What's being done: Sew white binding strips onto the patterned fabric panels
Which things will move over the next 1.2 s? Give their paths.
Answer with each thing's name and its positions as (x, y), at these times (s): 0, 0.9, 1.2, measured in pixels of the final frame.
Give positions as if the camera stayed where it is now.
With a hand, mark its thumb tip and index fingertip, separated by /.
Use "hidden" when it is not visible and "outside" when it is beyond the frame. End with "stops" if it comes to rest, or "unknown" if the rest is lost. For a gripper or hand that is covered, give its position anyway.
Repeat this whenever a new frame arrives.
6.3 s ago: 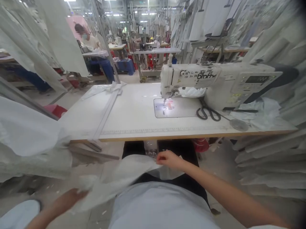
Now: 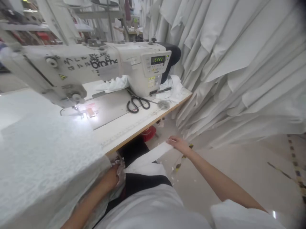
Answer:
leopard-patterned white fabric panel: (53, 162) outside outside
white binding strip: (149, 157) (30, 186) (83, 176)
right hand: (166, 140)/(168, 144) (97, 211)/(87, 199) (89, 195)/(86, 192)

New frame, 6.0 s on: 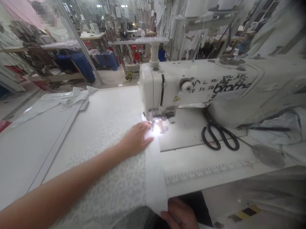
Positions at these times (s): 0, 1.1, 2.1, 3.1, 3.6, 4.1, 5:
leopard-patterned white fabric panel: (110, 175) (119, 174) (107, 179) (115, 166) (108, 160) (107, 173) (112, 171)
white binding strip: (154, 169) (156, 168) (153, 180) (158, 168) (159, 161) (150, 175) (161, 186)
left hand: (153, 139)/(153, 128) (136, 146)/(134, 133) (153, 168)/(155, 152) (149, 132)/(149, 125) (151, 203)/(168, 190) outside outside
right hand: (165, 213)/(159, 216) (168, 223)/outside (168, 216)/(163, 225) (158, 138)/(153, 141) (178, 213)/(176, 201) (167, 217)/(163, 199) outside

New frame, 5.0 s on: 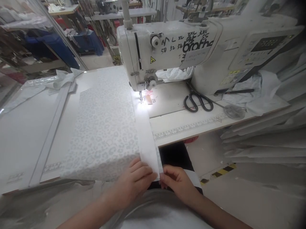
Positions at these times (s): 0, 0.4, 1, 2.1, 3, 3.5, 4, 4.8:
leopard-patterned white fabric panel: (105, 130) (106, 130) (104, 128) (99, 115) (96, 94) (97, 92) (100, 108) (105, 138)
white binding strip: (147, 140) (147, 140) (147, 138) (138, 114) (127, 86) (125, 82) (114, 92) (94, 109)
left hand: (151, 178)/(158, 178) (152, 178)/(159, 176) (153, 177)/(160, 176) (136, 126)/(141, 119) (134, 109)/(139, 105) (132, 106)/(137, 101) unknown
right hand: (158, 175)/(163, 185) (159, 171)/(162, 182) (166, 175)/(164, 179) (150, 133)/(146, 140) (143, 108)/(140, 108) (144, 107)/(140, 105) (151, 105)/(147, 100) (147, 112)/(141, 108)

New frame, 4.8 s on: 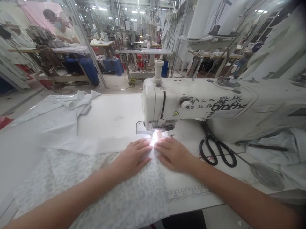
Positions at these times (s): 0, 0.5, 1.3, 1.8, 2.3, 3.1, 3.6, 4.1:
leopard-patterned white fabric panel: (105, 188) (104, 188) (104, 185) (105, 187) (73, 215) outside outside outside
white binding strip: (103, 145) (101, 140) (97, 136) (91, 137) (87, 169) (76, 226) (73, 224) (69, 222)
black scissors: (214, 146) (214, 146) (214, 146) (212, 145) outside outside outside outside
left hand: (150, 158)/(155, 148) (148, 154)/(154, 144) (148, 147)/(153, 140) (145, 128)/(147, 128) (153, 172)/(145, 173) outside unknown
right hand: (160, 157)/(154, 150) (159, 156)/(154, 145) (181, 149)/(176, 142) (212, 153)/(219, 154) outside/(211, 228) outside outside outside

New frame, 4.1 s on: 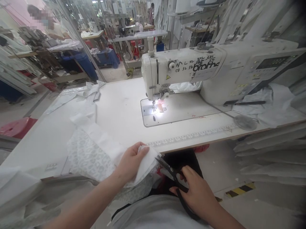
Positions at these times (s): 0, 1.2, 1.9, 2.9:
leopard-patterned white fabric panel: (96, 156) (99, 157) (106, 152) (96, 150)
white binding strip: (109, 145) (112, 145) (107, 136) (112, 138)
black scissors: (178, 181) (176, 176) (190, 110) (190, 102)
left hand: (151, 147)/(148, 153) (154, 148)/(156, 156) (150, 129)/(148, 131) (163, 157)/(161, 156)
right hand: (173, 185)/(182, 183) (171, 181)/(180, 180) (188, 122)/(187, 115) (159, 155)/(165, 152)

